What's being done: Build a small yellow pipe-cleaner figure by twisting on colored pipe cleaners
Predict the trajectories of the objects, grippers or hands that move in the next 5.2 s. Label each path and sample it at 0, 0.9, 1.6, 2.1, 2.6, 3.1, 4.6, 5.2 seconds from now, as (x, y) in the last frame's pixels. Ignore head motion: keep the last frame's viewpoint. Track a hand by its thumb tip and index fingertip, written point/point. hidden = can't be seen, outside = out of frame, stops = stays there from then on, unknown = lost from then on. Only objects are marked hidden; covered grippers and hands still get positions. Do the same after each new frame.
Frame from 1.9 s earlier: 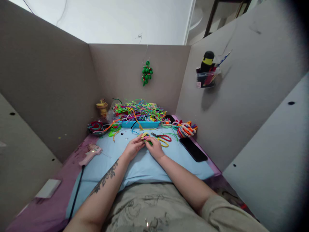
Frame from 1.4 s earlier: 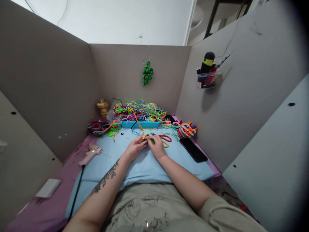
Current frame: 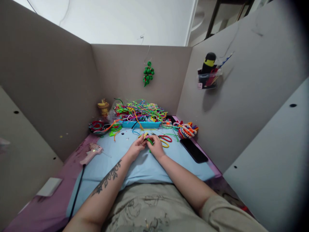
yellow multicolored pipe-cleaner figure: (147, 138) (145, 138) (145, 136) (140, 135) (141, 135) (143, 136) (142, 133) (140, 134)
left hand: (145, 149)/(146, 133) (144, 151)/(148, 137) (143, 143)/(141, 131) (139, 138)/(136, 132) (138, 137)/(137, 133) (139, 140)/(140, 134) (143, 137)/(132, 130) (142, 137)/(136, 131)
right hand: (149, 142)/(148, 139) (148, 141)/(147, 141) (149, 142)/(148, 139) (150, 140)/(149, 138) (148, 141)/(148, 139) (151, 139)/(153, 138) (146, 136)/(149, 135) (145, 138)/(146, 136)

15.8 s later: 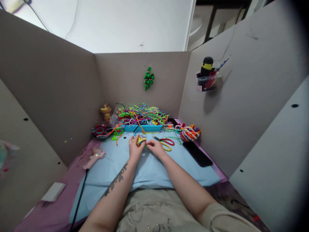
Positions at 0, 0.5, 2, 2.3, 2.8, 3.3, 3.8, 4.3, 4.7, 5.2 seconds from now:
yellow multicolored pipe-cleaner figure: (141, 140) (142, 141) (143, 142) (143, 142) (143, 142) (145, 142) (146, 143) (148, 143) (145, 142) (147, 144)
left hand: (144, 142)/(139, 135) (146, 147)/(146, 143) (145, 146)/(146, 145) (145, 146)/(146, 145) (146, 147)/(146, 145) (140, 141)/(137, 136) (145, 140)/(140, 137) (144, 141)/(146, 137) (145, 142)/(143, 135) (149, 148)/(146, 134)
right hand: (148, 146)/(146, 145) (147, 144)/(147, 143) (148, 147)/(147, 146) (150, 145)/(149, 145) (148, 145)/(148, 144) (150, 142)/(152, 142) (150, 140)/(152, 141) (153, 138)/(154, 138) (153, 139)/(154, 138) (152, 140)/(153, 140)

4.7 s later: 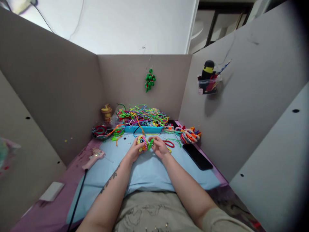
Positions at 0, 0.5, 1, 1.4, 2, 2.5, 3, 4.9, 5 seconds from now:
yellow multicolored pipe-cleaner figure: (145, 143) (147, 145) (147, 146) (147, 146) (147, 148) (147, 147) (146, 144) (145, 149) (145, 148)
left hand: (145, 143)/(143, 136) (149, 150)/(146, 136) (149, 153)/(147, 136) (149, 154)/(147, 136) (150, 154)/(148, 137) (149, 153)/(147, 137) (148, 149)/(144, 135) (144, 142)/(147, 145) (143, 141)/(146, 143)
right hand: (153, 140)/(154, 139) (152, 141)/(152, 141) (150, 143)/(151, 143) (150, 143)/(150, 143) (149, 145)/(147, 146) (149, 144)/(147, 146) (151, 141)/(149, 141) stops

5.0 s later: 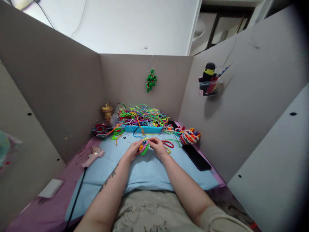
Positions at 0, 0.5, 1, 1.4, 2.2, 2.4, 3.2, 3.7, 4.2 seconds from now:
yellow multicolored pipe-cleaner figure: (144, 148) (143, 143) stops
left hand: (143, 141)/(146, 142) (137, 137)/(137, 134) (143, 145)/(140, 135) (145, 145)/(140, 136) (146, 146)/(140, 137) (146, 146)/(140, 137) (146, 146)/(139, 136) (145, 145)/(140, 137) (144, 148)/(140, 138)

